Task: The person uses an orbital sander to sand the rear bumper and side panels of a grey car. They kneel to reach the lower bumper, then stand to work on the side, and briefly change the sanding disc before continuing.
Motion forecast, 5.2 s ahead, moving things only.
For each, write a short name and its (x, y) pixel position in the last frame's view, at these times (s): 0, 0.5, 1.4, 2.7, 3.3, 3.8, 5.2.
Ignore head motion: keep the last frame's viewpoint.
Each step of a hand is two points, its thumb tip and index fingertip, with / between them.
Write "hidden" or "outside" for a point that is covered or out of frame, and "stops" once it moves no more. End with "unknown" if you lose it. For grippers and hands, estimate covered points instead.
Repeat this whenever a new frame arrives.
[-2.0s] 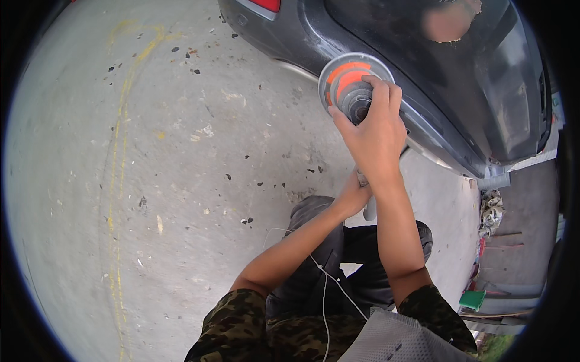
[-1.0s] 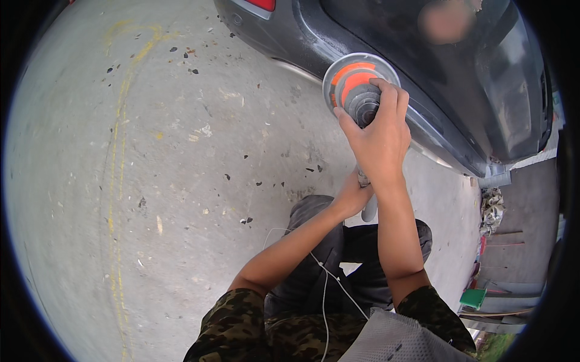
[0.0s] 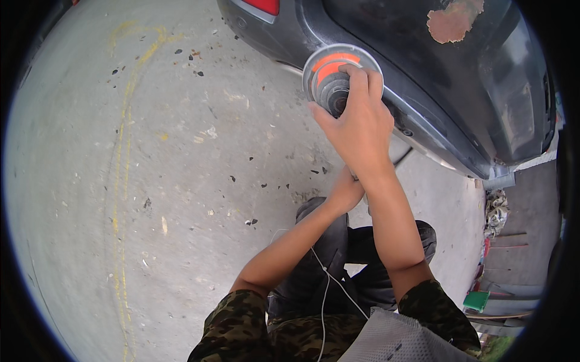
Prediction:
orange and grey orbital sander with hose: (341, 88) (344, 94) (316, 87) (326, 102) (313, 89) (305, 89) (305, 86)
left hand: (375, 174)/(374, 162) (378, 177)/(375, 165) (364, 174)/(361, 162) (363, 183)/(362, 172) (360, 178)/(359, 169) (358, 178)/(356, 168) (356, 173)/(353, 172)
right hand: (319, 108)/(347, 72) (320, 112)/(347, 76) (298, 115)/(321, 76) (309, 124)/(334, 87) (299, 111)/(319, 73) (293, 111)/(313, 74) (291, 110)/(311, 73)

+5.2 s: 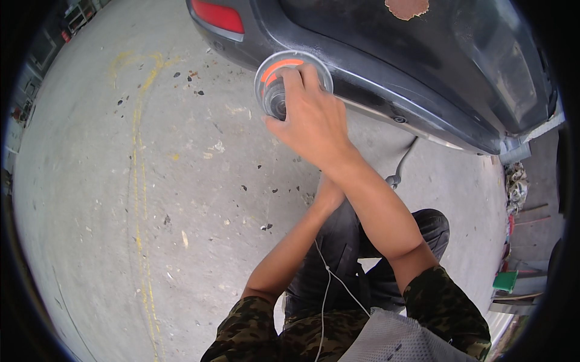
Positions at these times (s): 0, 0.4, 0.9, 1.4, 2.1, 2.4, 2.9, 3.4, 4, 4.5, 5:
orange and grey orbital sander with hose: (288, 92) (292, 92) (302, 94) (304, 93) (337, 104) (335, 100) (340, 107) (330, 104) (323, 100) (330, 104) (324, 103)
left hand: (355, 167)/(354, 167) (360, 171)/(360, 167) (363, 171)/(360, 162) (366, 171)/(364, 164) (375, 181)/(372, 168) (374, 178)/(372, 166) (376, 180)/(373, 169) (376, 181)/(373, 173) (372, 177)/(370, 174) stops
right hand: (273, 118)/(284, 81) (280, 120)/(291, 79) (286, 117)/(300, 80) (290, 119)/(306, 78) (317, 125)/(340, 89) (315, 124)/(340, 87) (318, 126)/(343, 91) (315, 129)/(337, 92) (308, 124)/(329, 87) (309, 129)/(329, 91) (306, 131)/(325, 92)

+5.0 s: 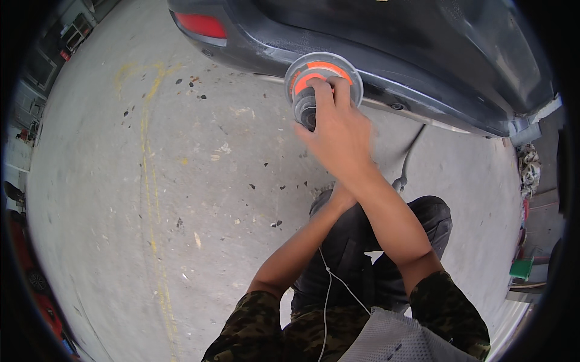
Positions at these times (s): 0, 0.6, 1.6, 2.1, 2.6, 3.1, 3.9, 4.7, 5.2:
orange and grey orbital sander with hose: (317, 97) (396, 133) (414, 183) (417, 187) (472, 200) (459, 187) (454, 137) (414, 132) (417, 133)
left hand: (373, 168)/(371, 165) (384, 204)/(380, 173) (336, 104)/(324, 70) (393, 116)/(404, 83) (393, 183)/(398, 172) (367, 169)/(373, 144) (452, 264)/(438, 238) (459, 212)/(453, 210) (458, 213)/(452, 212)
right hand: (299, 127)/(312, 86) (386, 162)/(413, 126) (400, 212)/(427, 182) (405, 222)/(435, 191) (482, 210)/(485, 201) (465, 200)/(474, 187) (450, 158)/(459, 127) (426, 138)/(431, 109) (428, 138)/(434, 110)

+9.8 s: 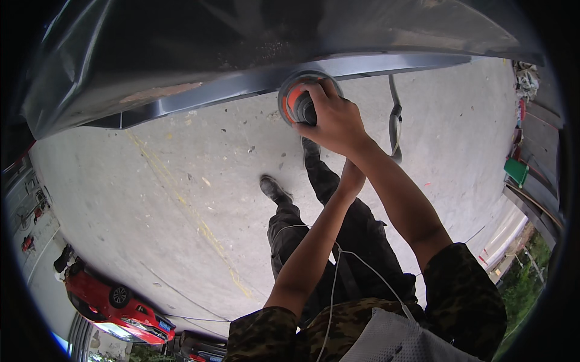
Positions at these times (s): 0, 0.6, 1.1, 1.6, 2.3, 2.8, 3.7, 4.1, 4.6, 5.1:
orange and grey orbital sander with hose: (305, 103) (313, 115) (360, 137) (347, 161) (279, 170) (237, 201) (267, 186) (351, 200) (495, 178) (514, 171)
left hand: (373, 155)/(374, 149) (375, 165)/(376, 160) (323, 167)/(313, 155) (274, 99)/(268, 76) (291, 243)/(303, 238) (287, 256)/(293, 247) (272, 256)/(274, 254) (296, 277)/(295, 275) (367, 240)/(368, 239) (422, 190)/(415, 194)
right hand: (303, 125)/(307, 89) (309, 137)/(317, 101) (364, 159)/(370, 126) (355, 182)/(353, 152) (293, 182)/(276, 162) (254, 204)/(232, 204) (283, 199)/(263, 185) (359, 216)/(353, 198) (486, 191)/(502, 178) (515, 172)/(515, 172)

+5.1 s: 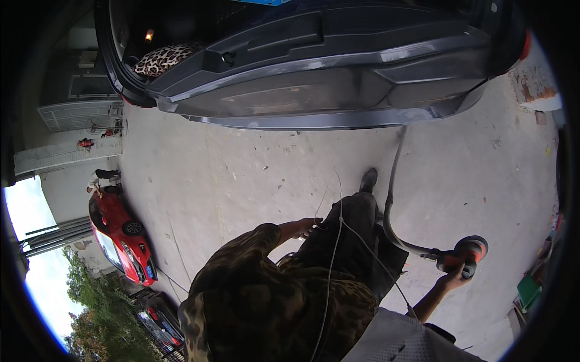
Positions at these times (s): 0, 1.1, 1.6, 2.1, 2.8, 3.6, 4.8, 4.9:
left hand: (322, 219)/(324, 225) (419, 116)/(404, 90) (447, 80)/(434, 50) (425, 114)/(402, 113) (505, 62)/(493, 52) unknown

